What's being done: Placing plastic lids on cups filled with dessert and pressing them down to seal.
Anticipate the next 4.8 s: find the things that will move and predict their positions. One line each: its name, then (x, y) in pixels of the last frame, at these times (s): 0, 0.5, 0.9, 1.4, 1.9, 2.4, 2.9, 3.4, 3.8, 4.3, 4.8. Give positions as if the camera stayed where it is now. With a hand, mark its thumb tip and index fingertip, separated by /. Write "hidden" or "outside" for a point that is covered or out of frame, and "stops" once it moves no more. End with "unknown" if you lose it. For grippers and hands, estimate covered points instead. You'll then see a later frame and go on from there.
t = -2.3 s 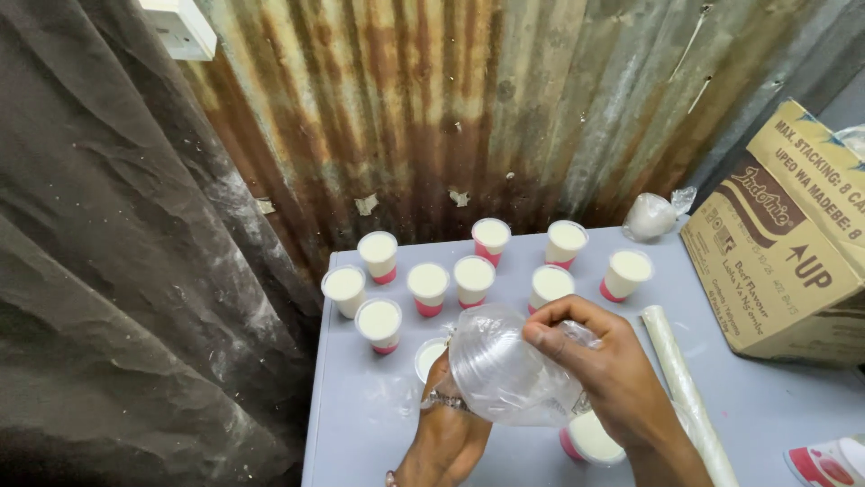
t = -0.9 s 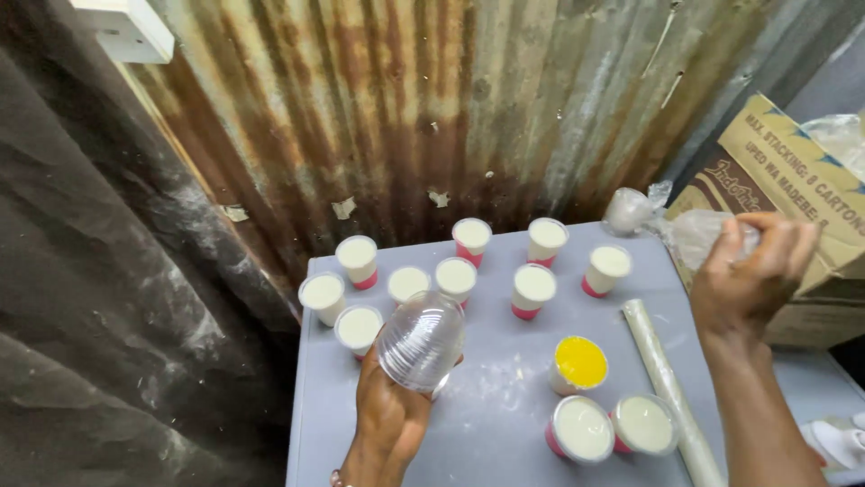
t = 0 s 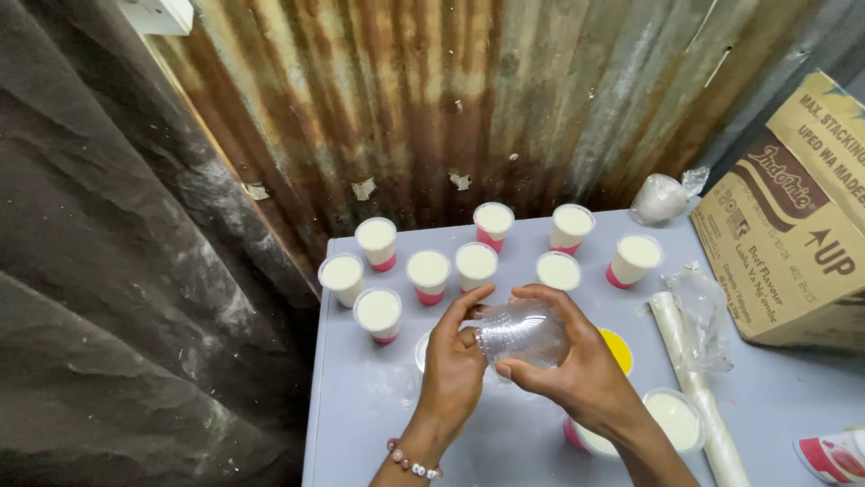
stack of clear dome lids: (520, 334) (533, 333) (523, 349) (510, 351) stops
clear dome lid: hidden hidden hidden hidden (517, 341) (498, 345) (470, 364) (471, 369) (455, 362) (449, 353) (434, 350)
left hand: (487, 344)/(493, 288) (495, 320)/(507, 319) (496, 336)/(532, 340) (498, 368)/(484, 357) (478, 412)/(479, 393) (415, 358)/(414, 351) (462, 347)/(472, 358) (457, 356)/(458, 342) (425, 340)/(436, 334) (400, 346)/(403, 351) (424, 344)/(431, 366)
right hand: (500, 367)/(510, 299) (510, 360)/(545, 294) (514, 373)/(533, 320) (507, 369)/(523, 335) (497, 363)/(535, 305) (472, 368)/(495, 305) (458, 402)/(458, 326) (453, 405)/(455, 332) (431, 400)/(445, 323) (435, 383)/(448, 323) (431, 388)/(422, 322)

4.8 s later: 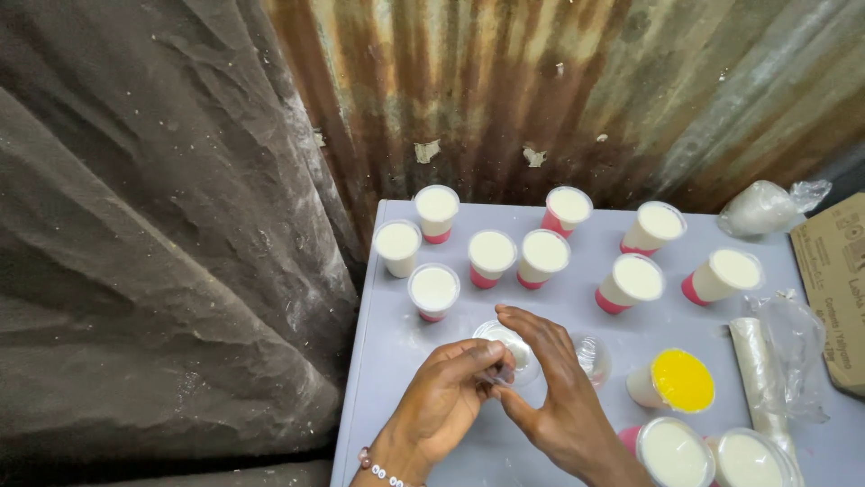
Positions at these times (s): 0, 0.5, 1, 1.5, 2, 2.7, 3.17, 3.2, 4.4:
clear dome lid: (508, 352) (507, 345) (498, 347) (486, 351) (485, 349) (486, 350) (498, 345) stops
left hand: (498, 344)/(503, 370) (472, 326)/(483, 341) (472, 340)/(472, 336) (472, 351)/(475, 338) (477, 362)/(476, 339) (478, 374)/(477, 325) (477, 367)/(473, 327) (478, 366)/(472, 327) (483, 370)/(468, 320)
right hand: (498, 391)/(498, 319) (500, 371)/(524, 305) (483, 370)/(499, 312) (496, 325)/(481, 321) (486, 330)/(482, 318) (509, 321)/(479, 317) (532, 338)/(516, 326) (532, 339)/(517, 325) (515, 370)/(520, 321)

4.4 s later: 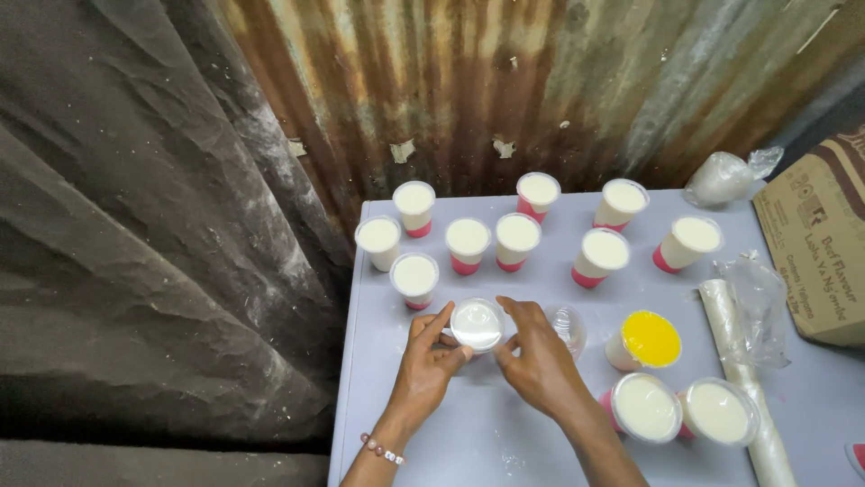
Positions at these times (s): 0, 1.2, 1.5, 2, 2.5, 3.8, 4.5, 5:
pink and white dessert cup: (476, 329) (674, 284) (669, 284) (674, 290) stops
pink and white dessert cup: (415, 279) (415, 279) (415, 279) (417, 283) (454, 325) (443, 340) stops
clear dome lid: (476, 323) (681, 276) (675, 278) (681, 284) stops
clear dome lid: hidden hidden hidden hidden (542, 308) (444, 336) stops
left hand: (467, 349)/(451, 305) (412, 327)/(408, 308) (438, 310)/(385, 262) (439, 296)/(393, 250) (468, 352)/(435, 281) (430, 333)/(437, 326) (431, 331)/(439, 329) (428, 342)/(440, 335)
right hand: (495, 344)/(498, 299) (656, 302)/(690, 254) (645, 298)/(691, 251) (540, 350)/(552, 299) (520, 327)/(528, 281) (451, 305)/(435, 308) (460, 310)/(445, 303) (456, 307)/(443, 309)

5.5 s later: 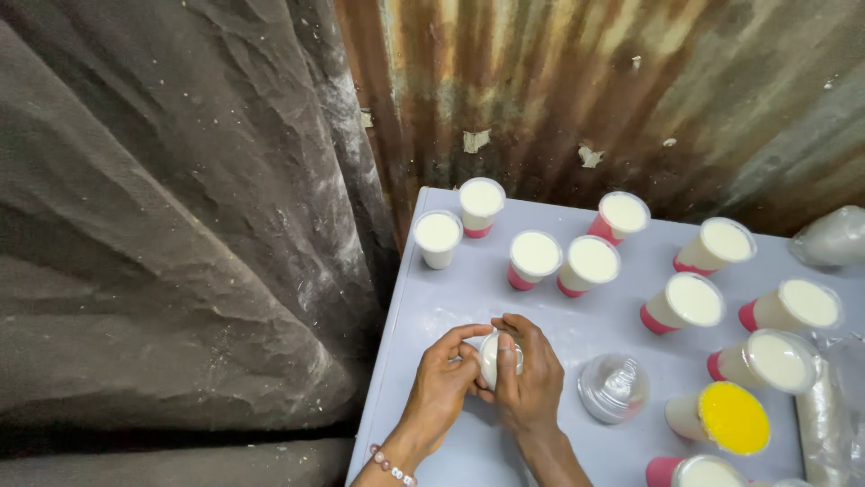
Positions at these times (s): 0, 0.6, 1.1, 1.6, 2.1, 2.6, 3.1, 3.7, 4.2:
pink and white dessert cup: (497, 360) (506, 372) (506, 371) (514, 377) (512, 379) (509, 380) (518, 376) (509, 375) (509, 380)
clear dome lid: (500, 356) (508, 367) (509, 366) (516, 373) (515, 376) (510, 376) (520, 373) (511, 371) (511, 375)
left hand: (475, 367)/(493, 332) (492, 391)/(489, 382) (493, 353)/(500, 352) (496, 384)/(500, 384) (504, 360)/(509, 363) (498, 367)/(509, 370) (495, 369)/(499, 373) (500, 354)/(508, 351) (498, 362)/(504, 368)
right hand: (507, 341)/(505, 320) (526, 333)/(497, 324) (531, 356)/(517, 336) (543, 364)/(528, 341) (540, 356)/(522, 342) (529, 354)/(512, 343) (546, 358)/(541, 348) (536, 352)/(514, 342) (530, 352)/(510, 345)

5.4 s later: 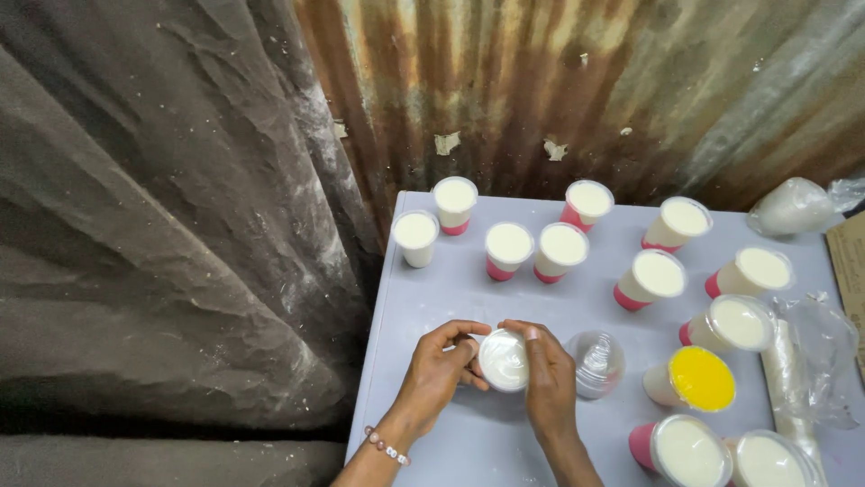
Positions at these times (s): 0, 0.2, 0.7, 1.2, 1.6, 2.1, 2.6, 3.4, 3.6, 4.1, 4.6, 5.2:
pink and white dessert cup: (503, 361) (505, 358) (499, 362) (499, 361) (497, 360) (496, 364) (497, 369) (511, 367) (511, 367) (507, 365) (549, 319) (575, 301)
clear dome lid: (506, 358) (507, 356) (500, 358) (500, 357) (499, 356) (497, 360) (498, 365) (513, 363) (513, 363) (509, 361) (552, 315) (579, 295)
left hand: (470, 343)/(490, 334) (481, 342)/(495, 335) (485, 357)/(491, 358) (488, 358)/(499, 357) (484, 359)/(493, 354) (482, 363)/(491, 365) (481, 372)/(498, 339) (484, 381)/(494, 335) (502, 394)/(492, 336) (523, 398)/(491, 325) (553, 345)/(548, 285) (521, 294)/(508, 280)
right hand: (532, 330)/(502, 328) (534, 323)/(509, 315) (523, 345)/(507, 327) (523, 341)/(508, 331) (517, 343)/(504, 335) (514, 346)/(502, 334) (523, 349)/(501, 328) (558, 350)/(528, 329) (550, 372)/(529, 340) (537, 379)/(535, 352) (585, 416)/(583, 395) (568, 361)/(610, 334)

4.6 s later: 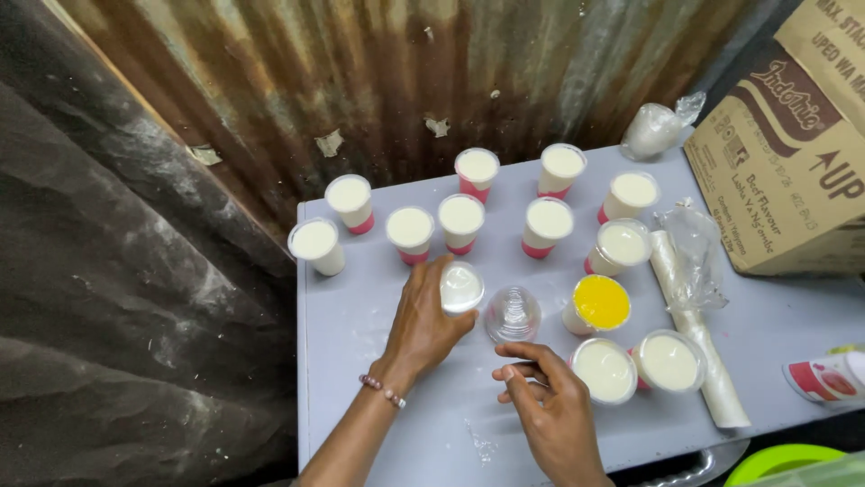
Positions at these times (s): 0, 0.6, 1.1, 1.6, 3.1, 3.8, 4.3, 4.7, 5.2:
pink and white dessert cup: (459, 289) (479, 267) stops
pink and white dessert cup: (409, 233) (409, 233) (410, 228) (404, 288) (382, 347) (384, 345) (390, 343) (391, 344) (384, 353)
clear dome lid: (461, 285) (480, 261) stops
clear dome lid: hidden hidden (510, 299) (467, 290) (381, 343) (382, 341) (390, 339) (391, 340) (383, 349)
left hand: (471, 313)/(453, 258) (429, 273)/(411, 264) (430, 243)/(387, 191) (423, 308)/(380, 246) (369, 353)/(376, 334) (378, 359)/(378, 328) (382, 368)/(369, 330) (369, 361)/(367, 344) (368, 348)/(376, 357)
right hand: (507, 370)/(503, 351) (494, 323)/(523, 286) (499, 307)/(533, 261) (456, 309)/(467, 265) (389, 317)/(377, 314) (385, 319)/(376, 315) (398, 308)/(376, 310) (397, 322)/(392, 312) (379, 316)/(363, 325)

